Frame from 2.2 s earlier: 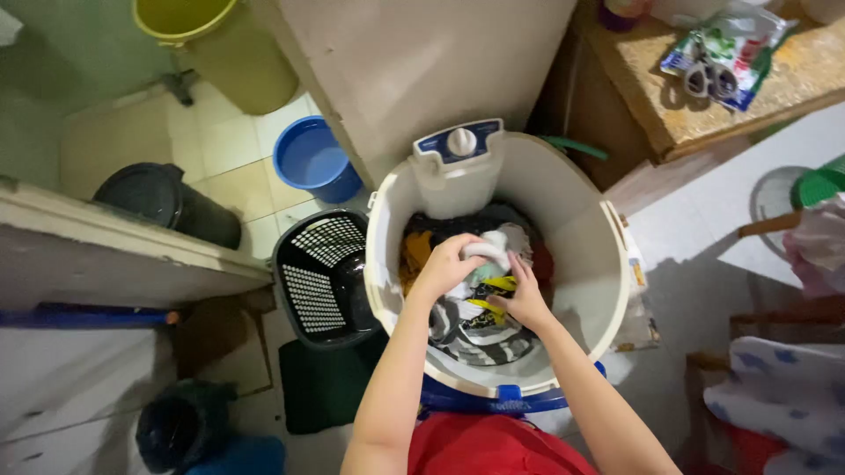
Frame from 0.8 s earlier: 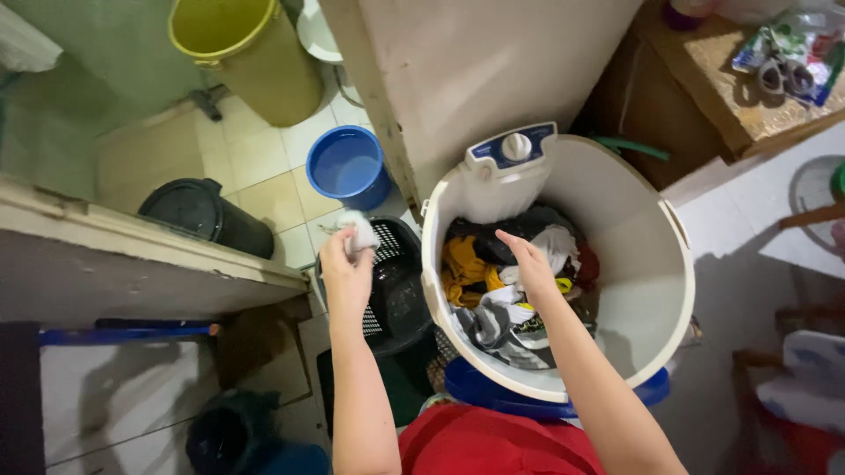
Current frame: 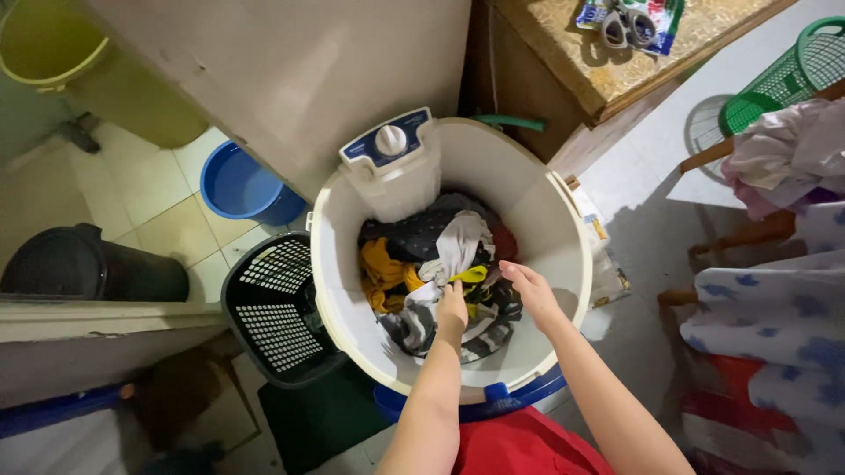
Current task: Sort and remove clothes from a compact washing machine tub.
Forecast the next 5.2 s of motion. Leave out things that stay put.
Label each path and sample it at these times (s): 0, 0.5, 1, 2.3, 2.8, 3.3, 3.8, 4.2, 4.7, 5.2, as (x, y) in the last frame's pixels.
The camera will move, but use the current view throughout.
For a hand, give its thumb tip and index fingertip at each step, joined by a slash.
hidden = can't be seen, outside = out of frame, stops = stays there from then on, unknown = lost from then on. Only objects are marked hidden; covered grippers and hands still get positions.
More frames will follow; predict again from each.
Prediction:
small pale gray cloth: (305, 308) (331, 329) stops
yellow, black and gray garment: (471, 285) (467, 308) (478, 318) (468, 263) (480, 270) (439, 293) (443, 270) (429, 270) (458, 290) (466, 272)
left hand: (458, 298)/(456, 278) (455, 303)/(452, 310) (474, 308)/(472, 314) (395, 263)/(405, 232) (463, 264)/(468, 262) (466, 225)/(469, 236) (434, 214)/(449, 215) (392, 199)/(406, 196) (452, 275)/(456, 271) (476, 259)/(477, 243)
right hand: (510, 266)/(501, 262) (499, 280)/(493, 274) (481, 321)/(474, 300) (562, 222)/(561, 203) (511, 235)/(510, 221) (448, 286)/(449, 248) (467, 277)/(459, 266) (475, 293)/(461, 288) (471, 277)/(465, 260) (481, 303)/(463, 266)

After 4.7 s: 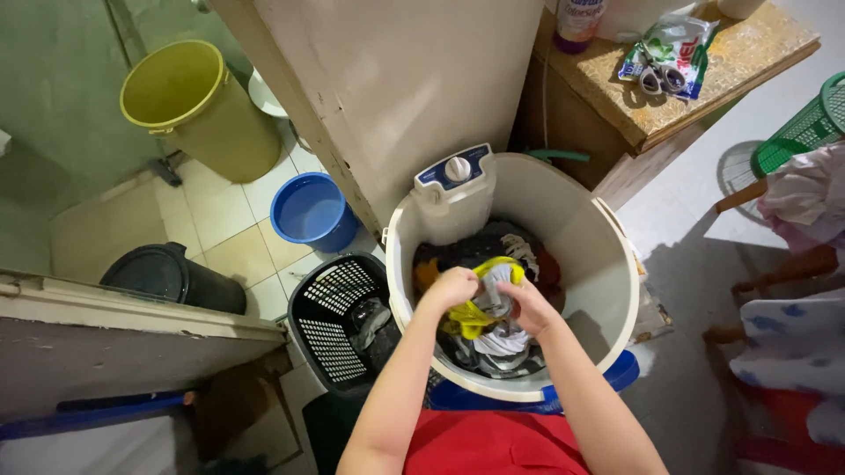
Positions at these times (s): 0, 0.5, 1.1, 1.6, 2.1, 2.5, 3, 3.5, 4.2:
yellow, black and gray garment: (486, 297) (494, 279) (497, 275) (505, 265) (515, 269) (528, 273) (535, 273) (524, 270) (498, 262)
left hand: (479, 286)/(482, 284) (501, 276)/(501, 261) (493, 252)/(497, 253) (471, 295)/(465, 243) (483, 267)/(483, 245) (508, 284)/(507, 283) (506, 267)/(514, 261) (504, 251)/(526, 258) (439, 211)/(431, 198)
right hand: (498, 284)/(492, 270) (511, 295)/(494, 266) (499, 286)/(502, 265) (535, 242)/(528, 237) (529, 255)/(524, 238) (554, 261)/(549, 232) (551, 271)/(539, 247) (551, 263)/(538, 250) (591, 257)/(576, 257)

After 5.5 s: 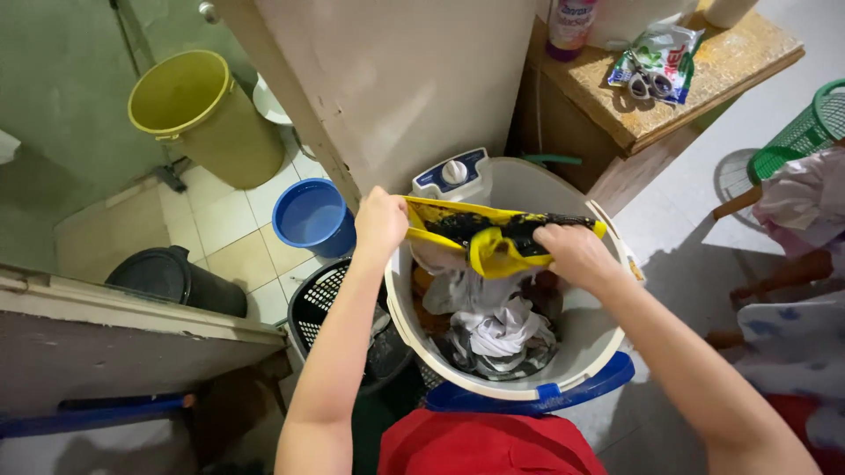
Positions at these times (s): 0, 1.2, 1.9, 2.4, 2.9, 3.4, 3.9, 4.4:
yellow, black and gray garment: (482, 251) (498, 227) (503, 264) (479, 252) (500, 284) (506, 289) (486, 262) (480, 286)
left hand: (399, 210)/(404, 215) (471, 290)/(458, 214) (489, 248)/(488, 228) (450, 253)/(445, 221) (460, 283)/(494, 303) (449, 277)/(493, 286) (441, 242)/(462, 233) (489, 279)/(481, 260)
right hand: (551, 260)/(542, 242) (514, 186)/(510, 175) (515, 311)/(508, 270) (525, 242)/(503, 242) (535, 274)/(530, 259) (540, 275)/(532, 264) (549, 249)/(519, 228) (481, 257)/(467, 259)

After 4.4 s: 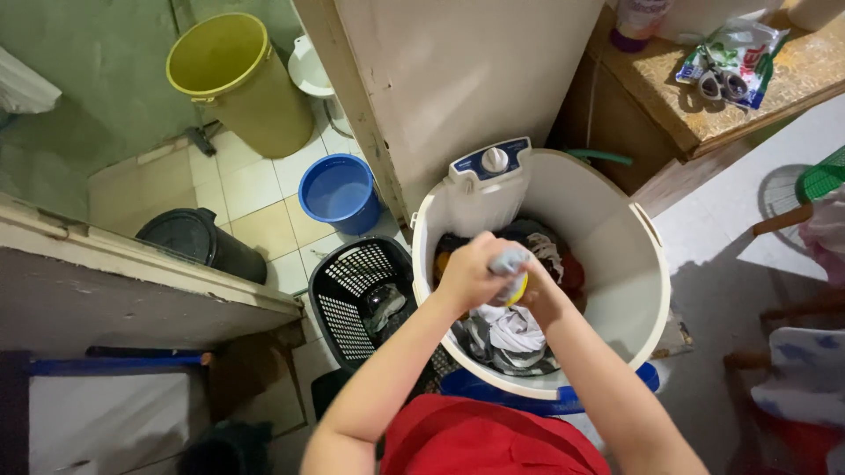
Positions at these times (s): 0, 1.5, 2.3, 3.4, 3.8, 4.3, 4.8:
yellow, black and gray garment: (508, 274) (411, 302) stops
white shirt: (512, 326) (512, 326) (518, 304) (568, 256) (580, 242) (577, 272) (580, 273)
left hand: (523, 268)/(516, 249) (388, 254)/(373, 243) (500, 340)/(494, 334) (467, 192)/(466, 192) (468, 198)/(464, 212) (494, 279)/(493, 262) (500, 261)/(500, 256)
right hand: (510, 245)/(494, 246) (484, 247)/(478, 242) (564, 280)/(555, 275) (590, 249)/(587, 230) (608, 217)/(613, 213) (580, 220)/(584, 188) (589, 242)/(605, 192)

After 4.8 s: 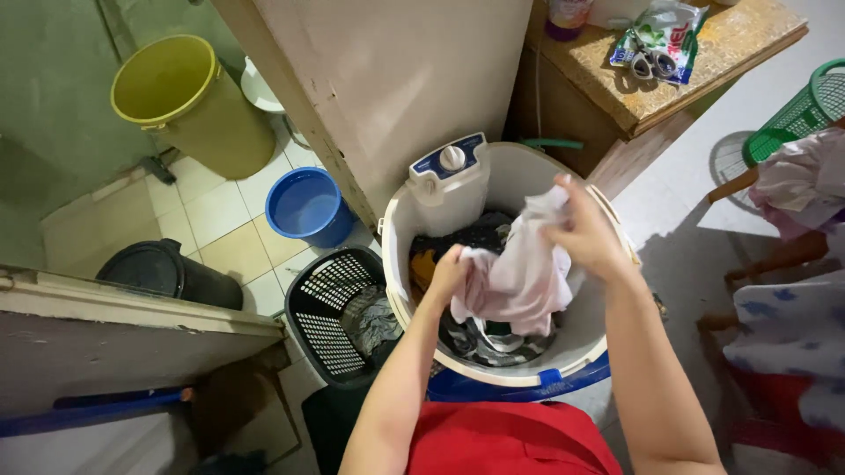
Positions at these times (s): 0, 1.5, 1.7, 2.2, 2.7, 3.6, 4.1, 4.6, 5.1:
white shirt: (518, 270) (526, 249) (509, 251) (488, 265) (488, 258) (490, 255) (519, 269) (475, 280) (477, 273)
left hand: (468, 258)/(469, 254) (473, 263)/(485, 261) (414, 230)/(441, 225) (363, 222)/(399, 217) (365, 220)/(389, 208) (357, 220)/(392, 207) (504, 310)/(497, 243) (447, 225)/(467, 230) (419, 212)/(450, 223)
right hand: (543, 232)/(553, 181) (594, 198)/(570, 186) (621, 202)/(583, 199) (582, 249)/(575, 241) (579, 239)/(565, 233) (590, 258)/(582, 236) (516, 240)/(513, 233) (516, 264)/(520, 237) (493, 273)/(490, 250)

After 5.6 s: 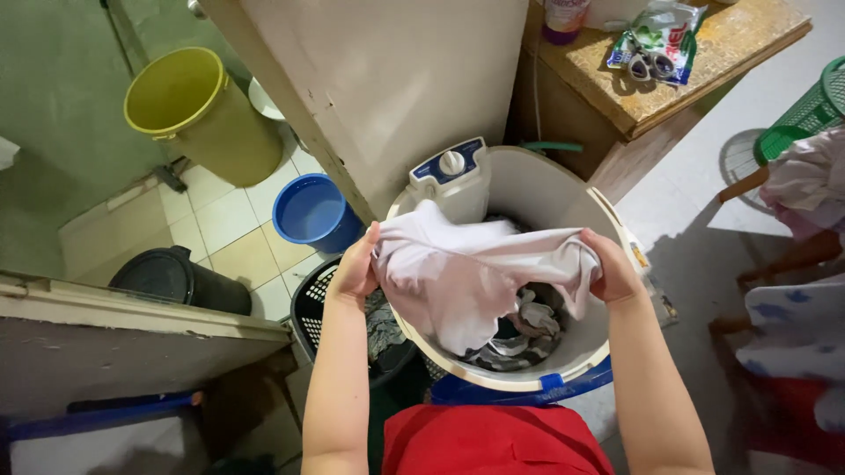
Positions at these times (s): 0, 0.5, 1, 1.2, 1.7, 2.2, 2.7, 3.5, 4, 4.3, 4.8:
white shirt: (473, 274) (487, 272) (490, 244) (489, 229) (501, 206) (500, 203) (469, 231) (488, 282) (465, 293) (455, 300) (432, 298)
left hand: (373, 223)/(400, 224) (382, 218)/(401, 226) (392, 182)/(407, 191) (392, 167)/(410, 178) (408, 162)/(408, 149) (398, 168)/(402, 128) (417, 168)/(433, 157) (452, 299)/(457, 280) (389, 299)/(401, 264) (365, 298)/(390, 271) (331, 294)/(367, 269)
right hand: (586, 231)/(566, 241) (611, 214)/(589, 218) (624, 180)/(608, 181) (635, 166)/(618, 167) (610, 158)/(616, 144) (617, 142)/(620, 111) (513, 254)/(525, 196) (523, 252)/(499, 253) (536, 277)/(516, 260) (520, 279)/(498, 266) (503, 276)/(461, 266)

